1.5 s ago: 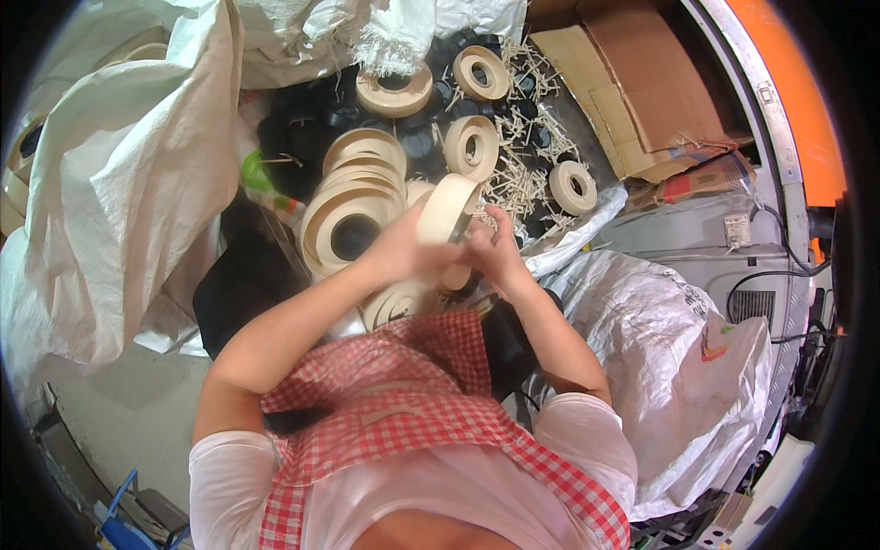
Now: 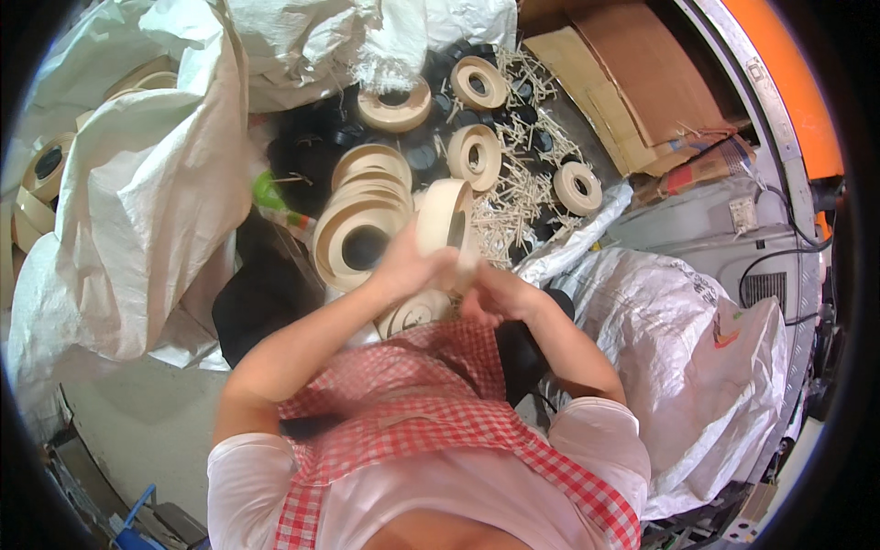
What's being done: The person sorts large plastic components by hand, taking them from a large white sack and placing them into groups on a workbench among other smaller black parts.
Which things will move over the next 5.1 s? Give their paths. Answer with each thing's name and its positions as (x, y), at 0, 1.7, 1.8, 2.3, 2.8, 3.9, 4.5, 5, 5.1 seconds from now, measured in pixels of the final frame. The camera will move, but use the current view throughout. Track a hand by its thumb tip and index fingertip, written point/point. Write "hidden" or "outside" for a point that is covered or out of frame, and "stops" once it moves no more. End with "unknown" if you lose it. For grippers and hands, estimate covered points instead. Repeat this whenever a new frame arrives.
beige plastic ring: hidden (460, 268) (450, 267) (423, 210) (406, 170) (428, 211) (342, 186) stops
beige plastic ring: hidden hidden hidden hidden hidden hidden (463, 214) (445, 182) (424, 159)
black round cap: hidden hidden hidden hidden (479, 282) (456, 216) (341, 185) stops
right hand: (469, 245)/(455, 276) (403, 191)/(418, 175) (434, 256)/(448, 231) (446, 245)/(445, 231) (471, 292)/(478, 288) (432, 232)/(438, 205) (453, 219)/(474, 208) (499, 192)/(481, 184) (495, 229)/(496, 223)

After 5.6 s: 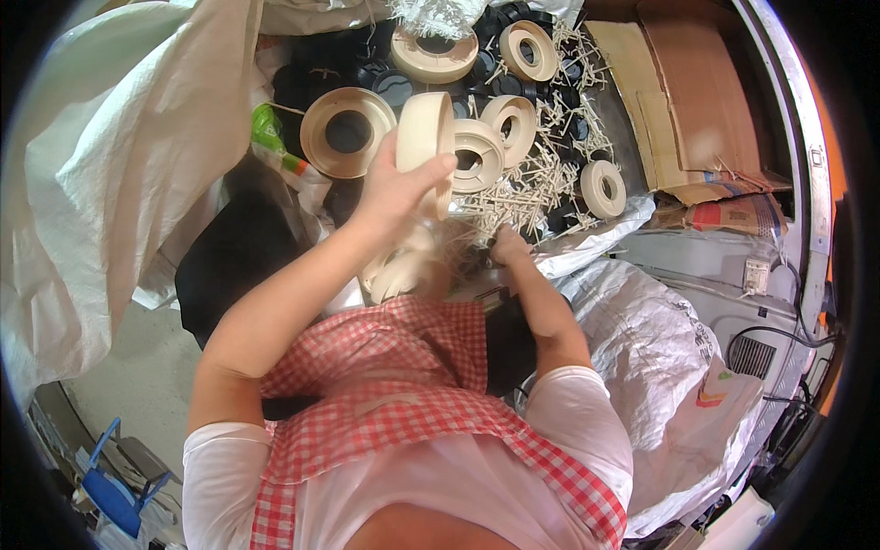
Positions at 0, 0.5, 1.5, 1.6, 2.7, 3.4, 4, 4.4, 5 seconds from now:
beige plastic ring: (425, 148) (451, 197) (458, 203) (451, 215) (442, 174) (345, 129) stops
beige plastic ring: (472, 154) (472, 154) (472, 154) (472, 154) (472, 154) (428, 168) (421, 169) (439, 185) (461, 187)
black round cap: (492, 252) (496, 216) (468, 226) (463, 230) hidden (344, 126) stops
left hand: (455, 161)/(433, 130) (466, 224)/(451, 172) (478, 205)/(489, 180) (476, 206)/(487, 184) (448, 205)/(434, 150) (439, 166)/(440, 155) (444, 197)/(434, 163) (459, 224)/(442, 173) (475, 235)/(469, 178)
right hand: (496, 247)/(507, 235) (499, 227)/(495, 226) (467, 244)/(473, 237) (468, 247)/(472, 237) (452, 217)/(465, 182) (445, 203)/(454, 187) (466, 256)/(473, 252) (481, 249)/(503, 235) (494, 182)/(474, 172)

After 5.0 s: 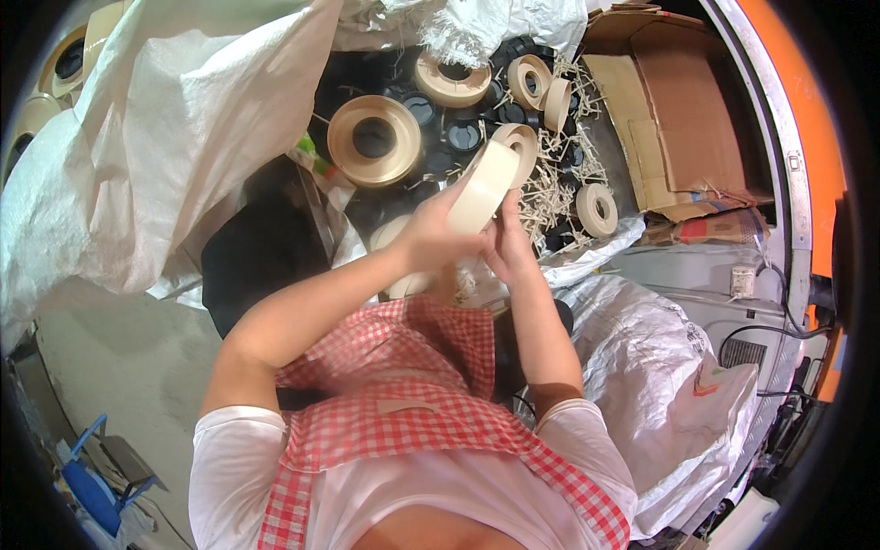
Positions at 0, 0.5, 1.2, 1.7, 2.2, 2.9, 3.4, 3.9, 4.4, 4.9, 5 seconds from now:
beige plastic ring: (483, 190) (480, 199) (468, 197) (463, 200) (456, 192) (385, 131) (376, 135) stops
beige plastic ring: (517, 148) (517, 148) (517, 148) (517, 148) (517, 148) (522, 151) (440, 128) (464, 205) (461, 228) (463, 196) (464, 199)
black round cap: hidden hidden hidden hidden hidden hidden (474, 139) (478, 224) (477, 232) (443, 183) (436, 174)
left hand: (492, 233)/(485, 186) (484, 239)/(487, 205) (478, 236)/(471, 206) (477, 234)/(467, 208) (469, 231)/(462, 193) (393, 143)/(368, 111) (452, 161)/(421, 126) (476, 214)/(472, 191) (474, 233)/(475, 217) (474, 235)/(474, 200) (473, 235)/(472, 199)
right hand: (505, 193)/(486, 186) (474, 224)/(465, 202) (456, 230)/(469, 189) (452, 231)/(452, 202) (467, 221)/(440, 215) (489, 165)/(516, 152) (473, 149)/(471, 146) (464, 239)/(468, 226) (466, 252)/(460, 218) (474, 211)/(476, 195) (472, 218)/(475, 189)

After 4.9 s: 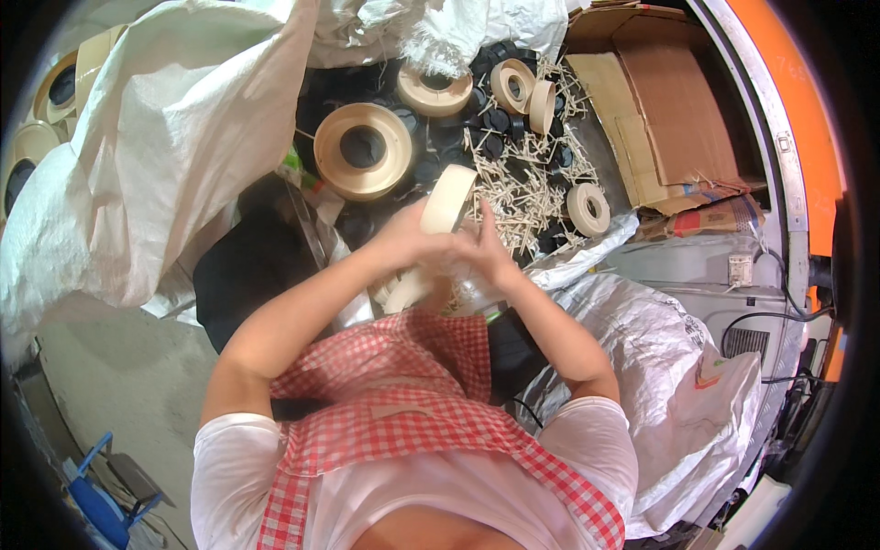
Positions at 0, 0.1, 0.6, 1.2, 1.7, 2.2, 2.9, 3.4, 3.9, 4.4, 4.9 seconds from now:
beige plastic ring: (448, 203) (448, 206) (378, 143) (359, 147) (359, 147) (359, 147) (359, 147) (359, 147) (359, 147) hidden hidden
beige plastic ring: (408, 291) (408, 291) (411, 291) (439, 250) (424, 234) (427, 215) (444, 230) (451, 224) (451, 211) (369, 139) (365, 140)
beige plastic ring: (395, 261) (395, 261) (395, 261) (395, 261) (395, 261) (395, 261) (395, 261) (395, 261) (395, 261) (404, 265) (454, 268)
black round cap: (427, 192) (419, 183) (382, 139) (359, 143) (359, 143) (359, 143) (359, 143) (359, 143) (359, 143) hidden hidden
black round cap: hidden hidden hidden hidden hidden (469, 239) (469, 252) (469, 239) (469, 228) (369, 133) (366, 134)
left hand: (459, 241)/(460, 207) (459, 241)/(458, 206) (362, 141)/(334, 118) (436, 242)/(424, 210) (436, 240)/(424, 220) (444, 239)/(426, 205) (459, 246)/(457, 232) (468, 254)/(464, 218) (466, 247)/(456, 196) (329, 137)/(301, 115) (450, 253)/(427, 206)
right hand: (460, 218)/(463, 202) (458, 224)/(460, 195) (431, 274)/(431, 261) (464, 226)/(456, 223) (468, 263)/(469, 260) (475, 248)/(478, 251) (443, 261)/(457, 228) (451, 231)/(442, 231) (441, 239)/(444, 220) (392, 304)/(399, 286) (469, 263)/(468, 249)

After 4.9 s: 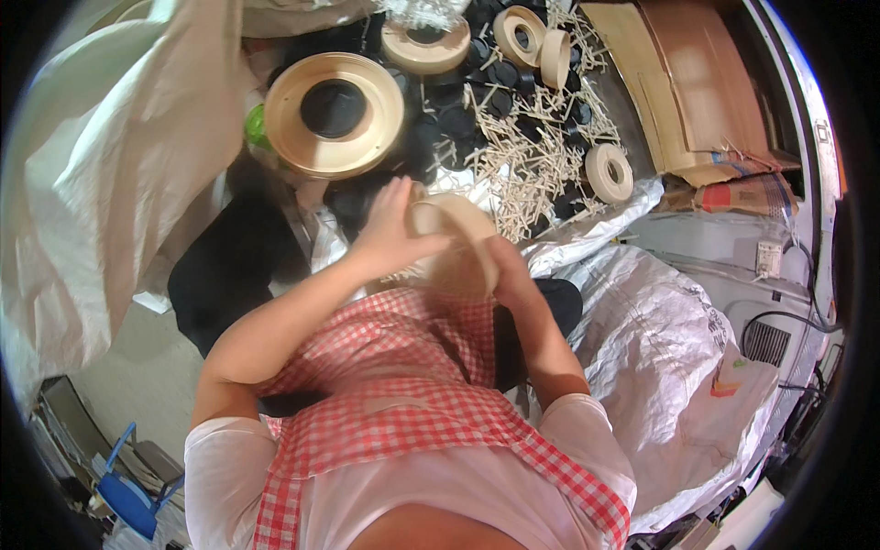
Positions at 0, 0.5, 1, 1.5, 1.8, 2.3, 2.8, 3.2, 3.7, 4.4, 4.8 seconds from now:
beige plastic ring: (451, 247) (441, 216) (417, 198) (428, 189) (441, 209) (439, 228) (446, 200) (318, 102) (312, 106) stops
beige plastic ring: hidden (379, 210) (379, 210) (379, 210) (379, 210) (379, 210) (379, 210) (391, 216) (431, 238) (418, 202) (434, 199)
black round cap: hidden hidden (536, 218) (525, 220) (465, 215) (457, 256) (393, 176) (324, 94) (310, 99) stops
black round cap: hidden hidden hidden hidden hidden hidden hidden hidden hidden (444, 205) (393, 165)
left hand: (443, 234)/(418, 179) (437, 232)/(434, 203) (428, 212)/(416, 191) (449, 222)/(437, 194) (457, 243)/(460, 211) (454, 248)/(464, 217) (462, 249)/(463, 212) (282, 106)/(258, 76) (424, 242)/(412, 196) (431, 228)/(426, 202) (453, 247)/(450, 208)
right hand: (469, 241)/(469, 222) (537, 231)/(540, 230) (531, 230)/(539, 219) (540, 212)/(536, 202) (458, 214)/(454, 205) (438, 263)/(452, 198) (446, 234)/(452, 206) (416, 228)/(430, 205) (441, 230)/(441, 205) (432, 225)/(436, 214) (434, 235)/(444, 206)

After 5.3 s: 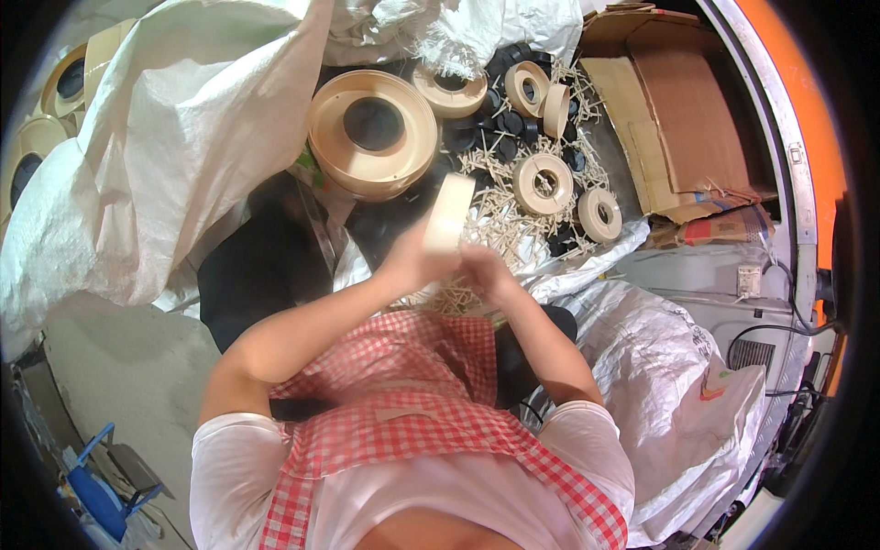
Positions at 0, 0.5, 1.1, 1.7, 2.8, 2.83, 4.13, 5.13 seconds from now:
beige plastic ring: (373, 129) (355, 116) hidden hidden hidden hidden hidden hidden
beige plastic ring: (448, 217) (326, 101) hidden hidden hidden hidden hidden hidden
beige plastic ring: (543, 184) (543, 184) (543, 184) (543, 184) (412, 163) (407, 166) (427, 235) (419, 233)
black round cap: (363, 141) (308, 92) hidden hidden hidden hidden hidden hidden
black round cap: hidden hidden hidden hidden (472, 213) (469, 217) hidden (435, 236)
left hand: (461, 264)/(454, 221) (358, 151)/(354, 83) unknown
right hand: (448, 256)/(443, 250) (381, 188)/(381, 179) outside (496, 188)/(505, 173) (486, 213)/(486, 204) (484, 217)/(485, 208) (445, 246)/(440, 223) (432, 233)/(427, 212)

